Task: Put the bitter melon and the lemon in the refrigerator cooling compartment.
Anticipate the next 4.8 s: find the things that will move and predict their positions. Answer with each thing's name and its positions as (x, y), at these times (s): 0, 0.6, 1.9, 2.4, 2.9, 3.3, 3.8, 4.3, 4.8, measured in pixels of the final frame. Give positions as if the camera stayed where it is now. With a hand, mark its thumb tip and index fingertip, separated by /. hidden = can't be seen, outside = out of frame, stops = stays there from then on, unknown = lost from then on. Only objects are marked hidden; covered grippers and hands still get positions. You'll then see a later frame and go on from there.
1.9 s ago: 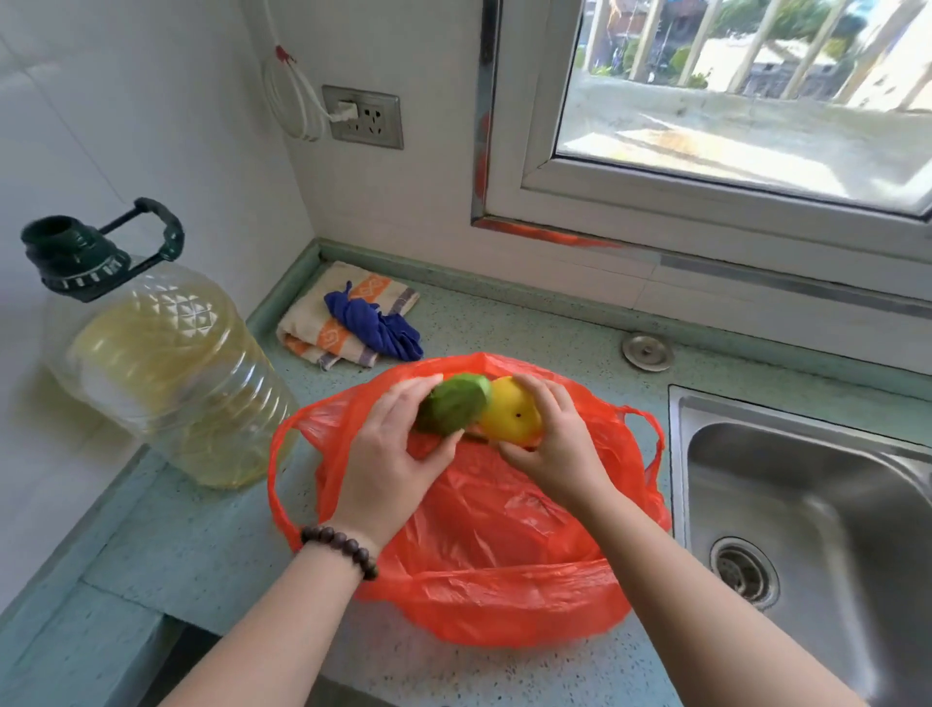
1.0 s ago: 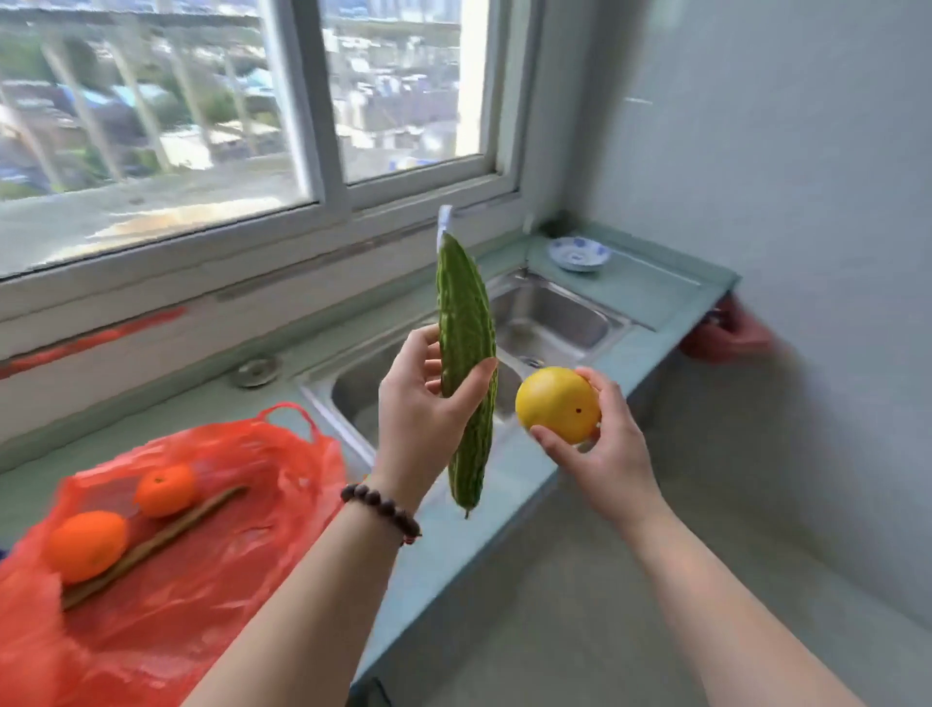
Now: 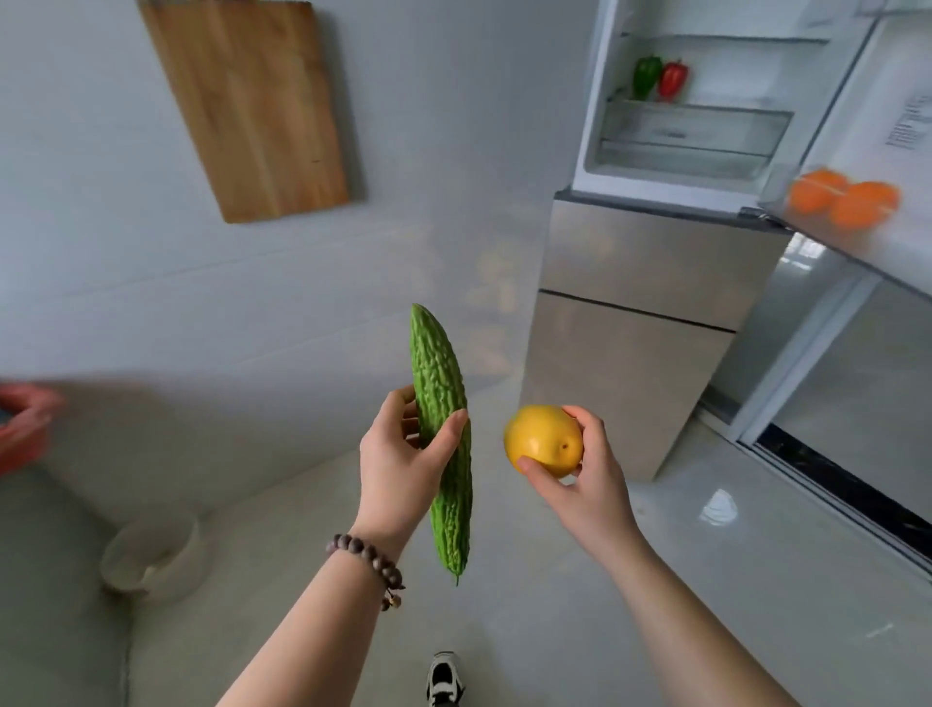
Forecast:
green bitter melon: (444, 437) (514, 251) (632, 156) (619, 149) (685, 91) (685, 90) (694, 93) (680, 90) (684, 83)
yellow apple-like fruit (lemon): (543, 440) (573, 265) (677, 168) (662, 152) (702, 142) (724, 144) (721, 149) (718, 154) (710, 148)
left hand: (462, 411)/(440, 393) (527, 234)/(519, 226) (644, 140)/(640, 137) (634, 125)/(631, 127) (709, 78)/(699, 82) (720, 102)/(731, 82) (699, 99)/(698, 85) (690, 96)/(686, 84) (693, 88)/(690, 63)
right hand: (518, 460)/(561, 408) (553, 274)/(592, 242) (663, 171)/(691, 157) (650, 159)/(675, 135) (688, 148)/(719, 125) (710, 150)/(742, 127) (705, 156)/(737, 132) (701, 163)/(732, 138) (695, 155)/(724, 132)

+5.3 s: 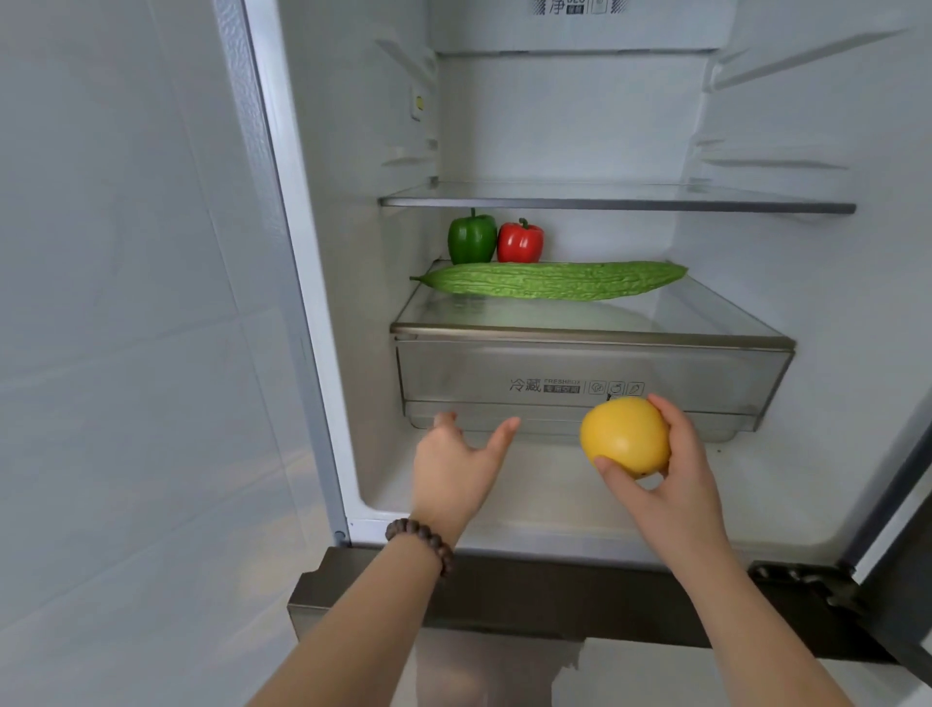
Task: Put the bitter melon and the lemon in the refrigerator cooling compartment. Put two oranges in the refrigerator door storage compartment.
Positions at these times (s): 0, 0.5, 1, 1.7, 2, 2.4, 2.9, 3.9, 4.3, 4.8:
yellow apple-like fruit (lemon): (625, 436) (633, 445) (660, 465) (495, 395) (471, 422) (474, 431) (474, 431) (474, 431) hidden hidden
clear refrigerator drawer: (577, 386) (581, 394) (606, 464) (606, 496) (607, 496) (608, 495) (588, 536) (588, 536) hidden hidden
left hand: (513, 415)/(454, 411) (508, 390)/(479, 419) (495, 448)/(474, 480) (475, 473)/(468, 510) (472, 478)/(465, 511) (472, 476)/(464, 510) (472, 493)/(470, 514) outside unknown
right hand: (597, 460)/(644, 396) (607, 476)/(650, 405) (625, 501)/(699, 411) (509, 420)/(488, 354) (489, 453)/(462, 387) (498, 463)/(478, 362) (549, 377)/(561, 329) outside unknown

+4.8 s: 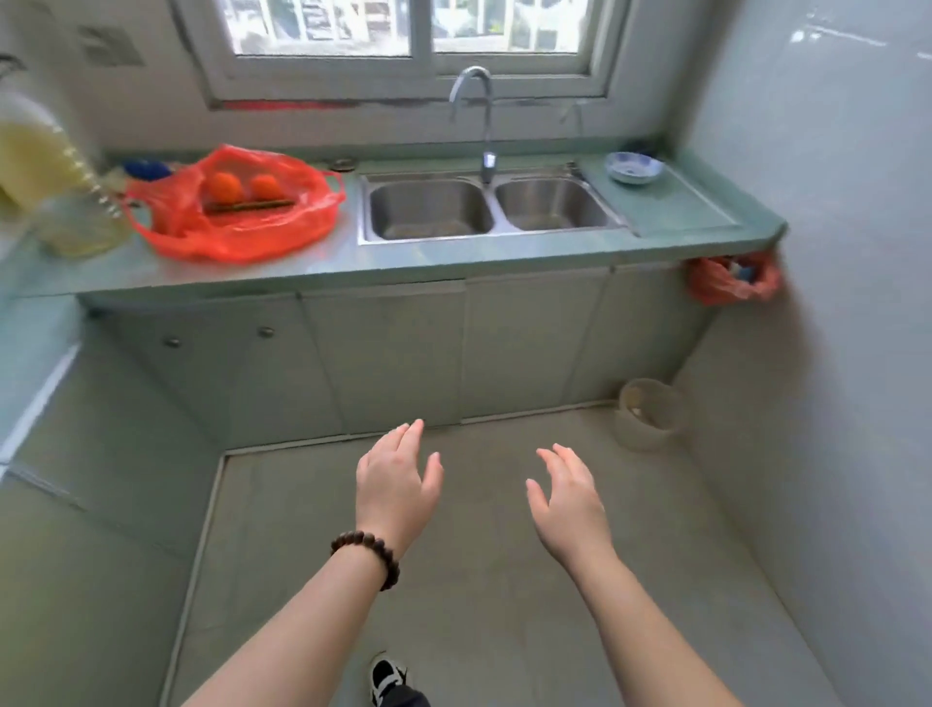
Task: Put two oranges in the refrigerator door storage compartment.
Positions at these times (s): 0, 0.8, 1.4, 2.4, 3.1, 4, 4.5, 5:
orange: (223, 188) (223, 188) (223, 188) (225, 185) (246, 178) (543, 336) (788, 692) hidden
orange: (265, 188) (265, 188) (265, 188) (262, 189) (281, 177) (575, 421) outside hidden
left hand: (432, 451)/(415, 416) (290, 262)/(272, 250) (253, 195)/(239, 189) (233, 192)/(223, 174) (257, 184)/(245, 162) (531, 360)/(574, 314) outside unknown
right hand: (532, 474)/(543, 443) (353, 263)/(354, 250) (304, 198)/(301, 188) (253, 191)/(261, 178) (266, 177)/(279, 159) (545, 393)/(599, 400) outside unknown

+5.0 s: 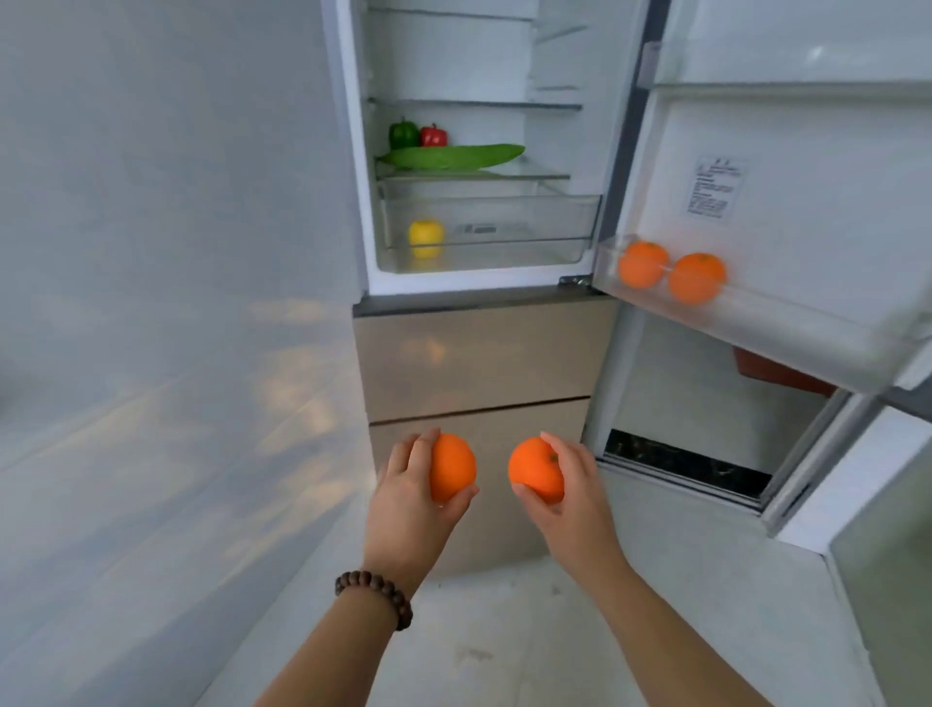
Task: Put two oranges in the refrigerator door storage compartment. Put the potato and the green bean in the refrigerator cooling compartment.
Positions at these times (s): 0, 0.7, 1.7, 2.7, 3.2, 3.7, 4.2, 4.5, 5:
orange: (446, 466) (664, 236) (759, 297) (757, 301) (757, 301) hidden hidden hidden hidden
orange: (539, 468) (800, 272) (823, 330) (828, 333) (828, 333) hidden hidden hidden hidden
left hand: (475, 483)/(436, 423) (678, 259)/(675, 201) (738, 302)/(791, 276) (804, 313)/(835, 275) (881, 618)/outside outside unknown
right hand: (517, 485)/(540, 432) (762, 276)/(803, 226) (779, 314)/(787, 293) (830, 326)/(889, 308) outside unknown

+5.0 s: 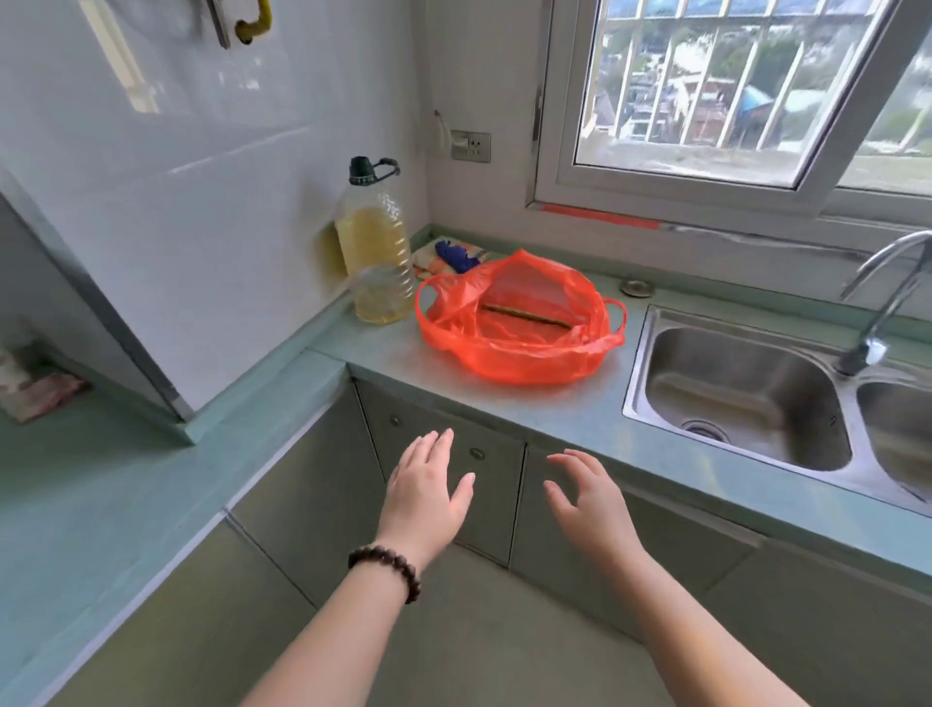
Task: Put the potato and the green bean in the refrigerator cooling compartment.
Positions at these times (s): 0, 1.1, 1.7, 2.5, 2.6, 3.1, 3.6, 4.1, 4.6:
long green bean: (526, 316) (526, 316) (530, 316) (510, 332) (509, 329) (503, 317) (505, 319) (508, 327) (533, 278)
potato: hidden hidden hidden hidden hidden (456, 278) (456, 278) (453, 290) (481, 254)
red plastic bag: (520, 321) (520, 321) (502, 332) (493, 340) (492, 340) (492, 340) (487, 327) (500, 336) (500, 336)
left hand: (468, 467)/(445, 422) (485, 313)/(466, 288) (459, 319)/(430, 294) (464, 315)/(453, 284) (462, 317)/(450, 284) (463, 306)/(461, 291) (450, 290)/(450, 283) (463, 322)/(458, 295) (494, 287)/(490, 257)
right hand: (546, 481)/(545, 456) (538, 338)/(551, 321) (507, 314)/(507, 306) (500, 324)/(500, 319) (494, 325)/(492, 316) (503, 316)/(504, 311) (506, 317)/(508, 315) (510, 324)/(511, 322) (529, 277)/(531, 269)

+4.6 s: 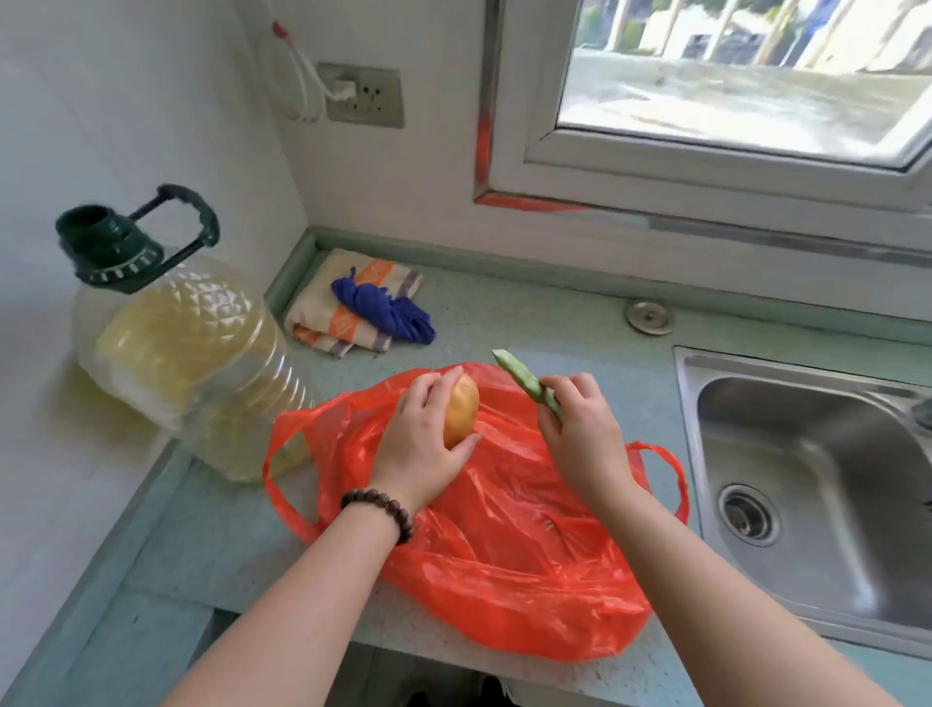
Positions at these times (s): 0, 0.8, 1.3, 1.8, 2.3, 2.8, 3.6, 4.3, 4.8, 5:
long green bean: (542, 391) outside hidden hidden hidden hidden hidden hidden hidden hidden
potato: (457, 408) outside hidden hidden hidden hidden hidden hidden hidden hidden
left hand: (479, 432)/(459, 367) outside unknown
right hand: (542, 405)/(540, 384) outside unknown

